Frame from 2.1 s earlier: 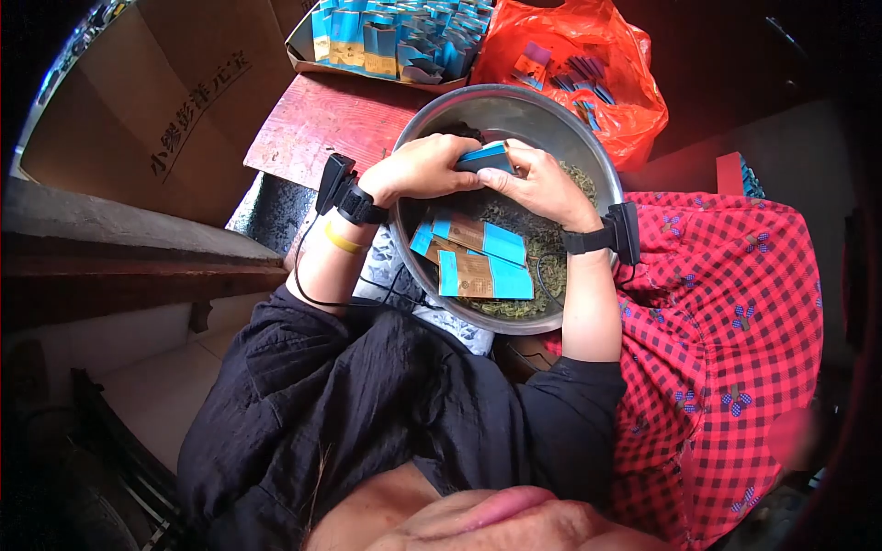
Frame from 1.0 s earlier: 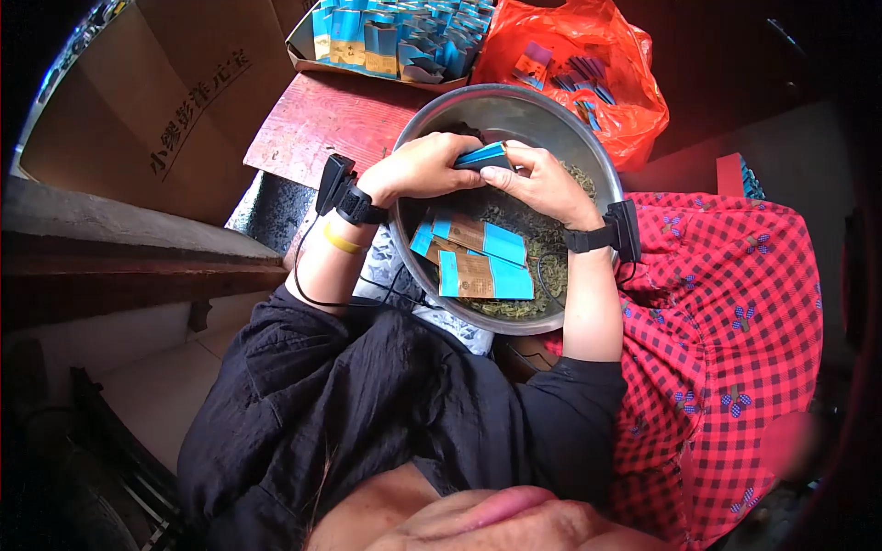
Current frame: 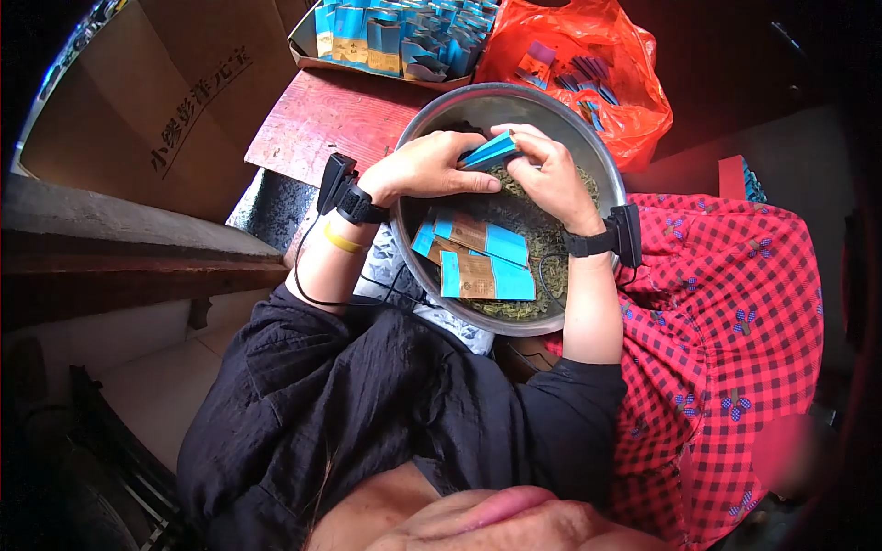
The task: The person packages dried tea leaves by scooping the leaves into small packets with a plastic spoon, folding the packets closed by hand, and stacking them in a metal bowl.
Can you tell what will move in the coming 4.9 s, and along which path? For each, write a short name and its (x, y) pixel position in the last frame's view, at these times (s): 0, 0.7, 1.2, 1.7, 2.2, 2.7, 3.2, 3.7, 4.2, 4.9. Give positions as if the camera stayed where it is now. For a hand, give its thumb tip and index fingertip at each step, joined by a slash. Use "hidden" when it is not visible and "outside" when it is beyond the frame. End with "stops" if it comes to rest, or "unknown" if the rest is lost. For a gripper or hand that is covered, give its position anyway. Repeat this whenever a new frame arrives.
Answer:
blue and gold tea packet: (488, 152) (490, 179) (469, 182) (487, 161) (488, 156) (487, 166) (482, 164) (482, 173) (489, 168) (482, 166)
left hand: (489, 183)/(485, 160) (487, 157)/(485, 159) (480, 156)/(485, 151) (476, 136)/(479, 136) (474, 136)/(473, 137) (478, 153)/(476, 157) (477, 152)/(475, 156) (477, 155)/(476, 160) (481, 147)/(482, 156) (479, 143)/(480, 149)
right hand: (512, 160)/(498, 145) (523, 147)/(507, 131) (503, 148)/(488, 138) (508, 138)/(497, 124) (496, 145)/(499, 143) (493, 142)/(500, 148) (490, 140)/(496, 145) (488, 142)/(498, 154) (495, 138)/(504, 148) (488, 138)/(498, 142)

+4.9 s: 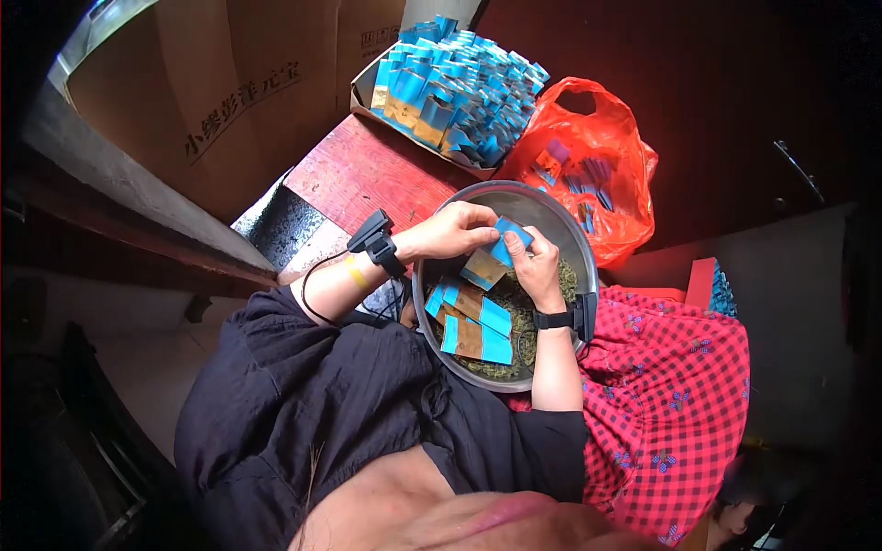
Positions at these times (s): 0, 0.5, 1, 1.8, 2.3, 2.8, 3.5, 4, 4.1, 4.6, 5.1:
blue and gold tea packet: (495, 253) (495, 256) (500, 257) (502, 255) (502, 255) (431, 113) hidden hidden hidden hidden hidden
small stack of blue and gold packets: (470, 321) (470, 321) (470, 321) (470, 321) (470, 321) (470, 321) (479, 336) (488, 347) (495, 346) (493, 344) (470, 352)
left hand: (497, 236)/(496, 239) (497, 235)/(498, 238) (498, 236)/(498, 241) (493, 237)/(494, 241) (495, 234)/(494, 238) (416, 100)/(418, 93) (485, 331)/(514, 303) (472, 355)/(521, 338) (463, 357)/(519, 334) (473, 342)/(486, 336) (458, 344)/(463, 338)
right hand: (506, 234)/(511, 236) (540, 221)/(526, 232) (570, 228)/(575, 223) (570, 223)/(577, 218) (568, 222)/(575, 218) stops

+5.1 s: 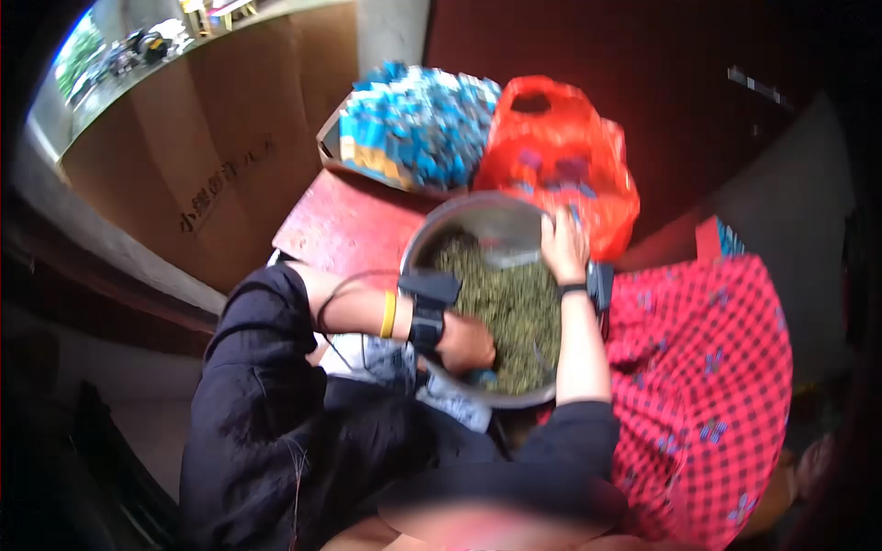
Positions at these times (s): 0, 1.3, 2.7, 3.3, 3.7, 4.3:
small stack of blue and gold packets: (482, 375) (484, 314) stops
large bundle of blue and gold packets: (558, 176) (558, 176) (558, 176) (558, 176) (555, 186) (532, 176)
left hand: (466, 368)/(471, 361) (537, 294)/(541, 283) (518, 262)/(527, 251) (552, 210)/(552, 203) (558, 225)/(554, 217) (570, 227)/(535, 226)
right hand: (545, 218)/(554, 213) (585, 186)/(609, 174) (682, 357)/(686, 346) (594, 414)/(583, 442) (560, 195)/(561, 176) (572, 188)/(580, 194)

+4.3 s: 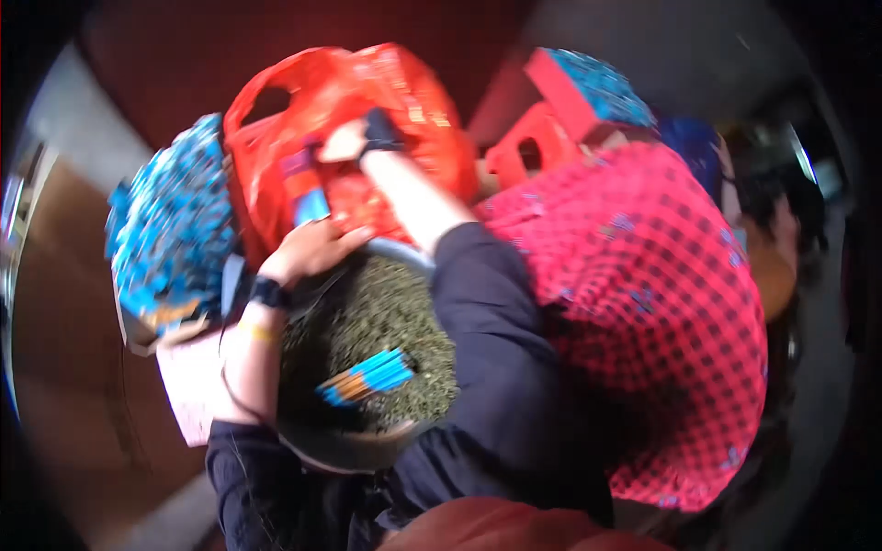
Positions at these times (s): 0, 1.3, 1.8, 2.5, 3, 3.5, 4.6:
large bundle of blue and gold packets: (306, 176) (330, 175) (325, 174) (341, 199) (318, 179) (289, 186) (302, 307)
red plastic bag: (351, 141) (351, 141) (351, 141) (346, 150) (346, 163) (332, 259) (332, 259)
left hand: (370, 232)/(339, 248) (316, 216)/(312, 208) (328, 229)/(303, 218) (316, 210)/(297, 193) (240, 161)/(266, 174) (285, 181)/(301, 157) (211, 237)/(250, 204)
right hand: (355, 153)/(371, 147) (334, 180)/(343, 175) (328, 152)/(331, 133) (304, 188)/(308, 190) (336, 184)/(330, 162) (284, 117)/(267, 108) (292, 305)/(281, 279)

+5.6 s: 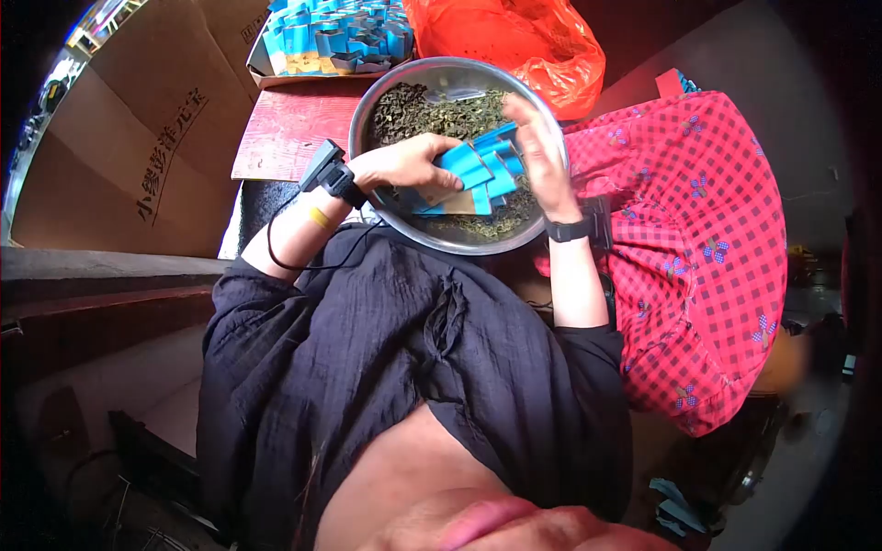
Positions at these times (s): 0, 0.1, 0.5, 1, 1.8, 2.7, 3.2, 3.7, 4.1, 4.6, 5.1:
large bundle of blue and gold packets: (477, 169) (463, 187) (474, 178) (464, 184) stops
blue and gold tea packet: hidden hidden hidden hidden (441, 164) (447, 163) (455, 143) (455, 112) (448, 101) (457, 91) (458, 94)
clear plastic spoon: (456, 95) (456, 95) (456, 95) (456, 95) (460, 90) (467, 92) (459, 91) (479, 97) (471, 98) (509, 77) (517, 76)
left hand: (462, 186)/(473, 167) (457, 200)/(467, 179) (469, 180)/(470, 168) (464, 151)/(470, 147) (465, 163)/(463, 167) (460, 167)/(461, 170) (462, 154)/(470, 153) (465, 134)/(459, 126) (457, 114)/(451, 104) (468, 114)/(450, 80) (477, 118)/(447, 87)
right hand: (519, 131)/(504, 108) (475, 153)/(466, 134) (669, 342)/(599, 365) (613, 395)/(571, 419) (480, 79)/(466, 73) (487, 85)/(487, 88) (466, 88)/(470, 85) (481, 74)/(486, 79) (480, 72)/(474, 86) (523, 51)/(506, 66) (529, 50)/(513, 64)

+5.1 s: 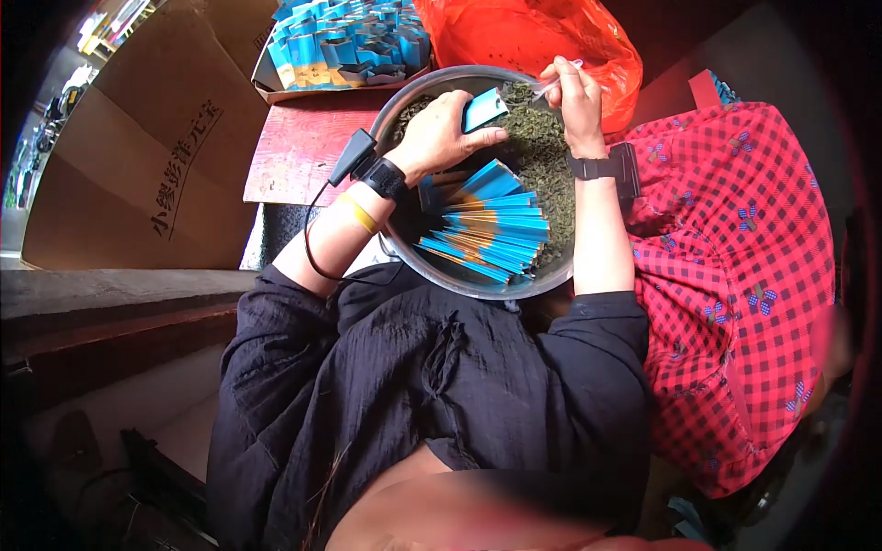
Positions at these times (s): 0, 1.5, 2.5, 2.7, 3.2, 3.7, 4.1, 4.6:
blue and gold tea packet: (482, 110) (477, 113) (463, 107) (459, 103) (465, 102) (469, 99) (467, 98) (463, 93)
clear plastic spoon: (547, 88) (494, 95) hidden hidden (483, 104) (501, 89) (490, 83) hidden
left hand: (504, 139)/(469, 102) (484, 130)/(465, 72) (472, 120)/(476, 92) (466, 118)/(469, 91) (473, 119)/(469, 76) (465, 126)/(458, 79) stops
right hand: (561, 59)/(543, 75) (501, 80)/(510, 82) (526, 108)/(521, 110) (602, 180)/(595, 175) (490, 91)/(496, 95) (516, 64)/(510, 76) (507, 62)/(508, 66) (491, 89)/(494, 93)

